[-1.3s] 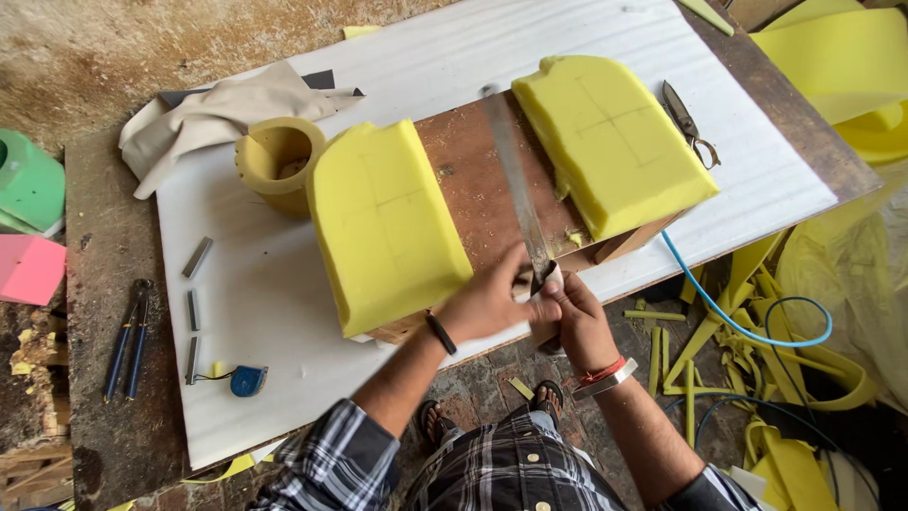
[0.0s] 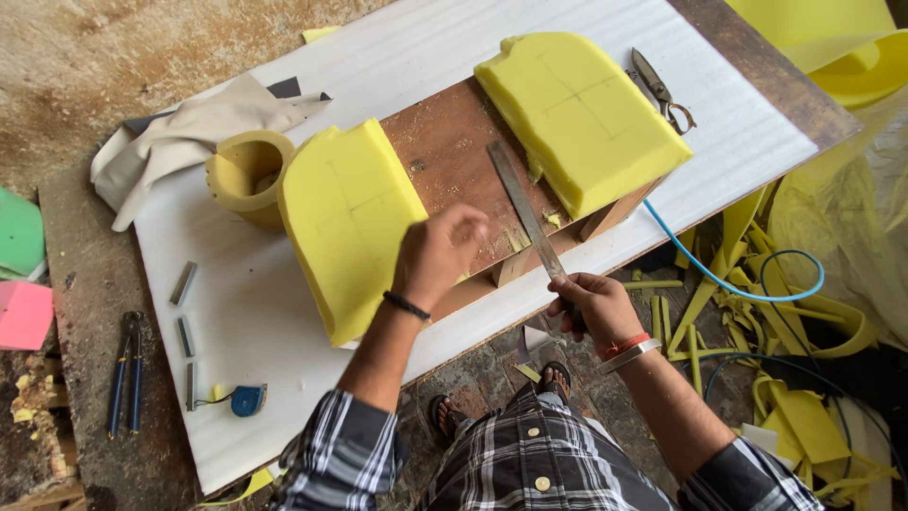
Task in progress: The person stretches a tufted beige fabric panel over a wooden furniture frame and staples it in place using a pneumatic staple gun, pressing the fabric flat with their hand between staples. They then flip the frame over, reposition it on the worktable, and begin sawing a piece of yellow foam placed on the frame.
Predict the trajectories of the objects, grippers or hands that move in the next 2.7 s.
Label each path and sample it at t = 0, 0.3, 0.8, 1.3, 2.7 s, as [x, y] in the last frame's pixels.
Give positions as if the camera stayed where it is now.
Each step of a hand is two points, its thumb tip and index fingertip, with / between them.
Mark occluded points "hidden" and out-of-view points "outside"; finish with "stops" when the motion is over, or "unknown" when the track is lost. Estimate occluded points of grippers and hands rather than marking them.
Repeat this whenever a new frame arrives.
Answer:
long steel saw blade: [531, 227] [535, 204] [562, 233] [558, 254] [510, 217]
small yellow foam scrap: [535, 169] [535, 169] [535, 169] [535, 169] [516, 202]
left hand: [485, 234]/[480, 223] [478, 223]/[471, 215] [476, 223]/[472, 224] [478, 224]/[474, 222] [497, 194]/[489, 195]
right hand: [559, 276]/[551, 282] [567, 257]/[558, 265] [597, 281]/[587, 288] [604, 308]/[593, 317] [550, 280]/[552, 296]

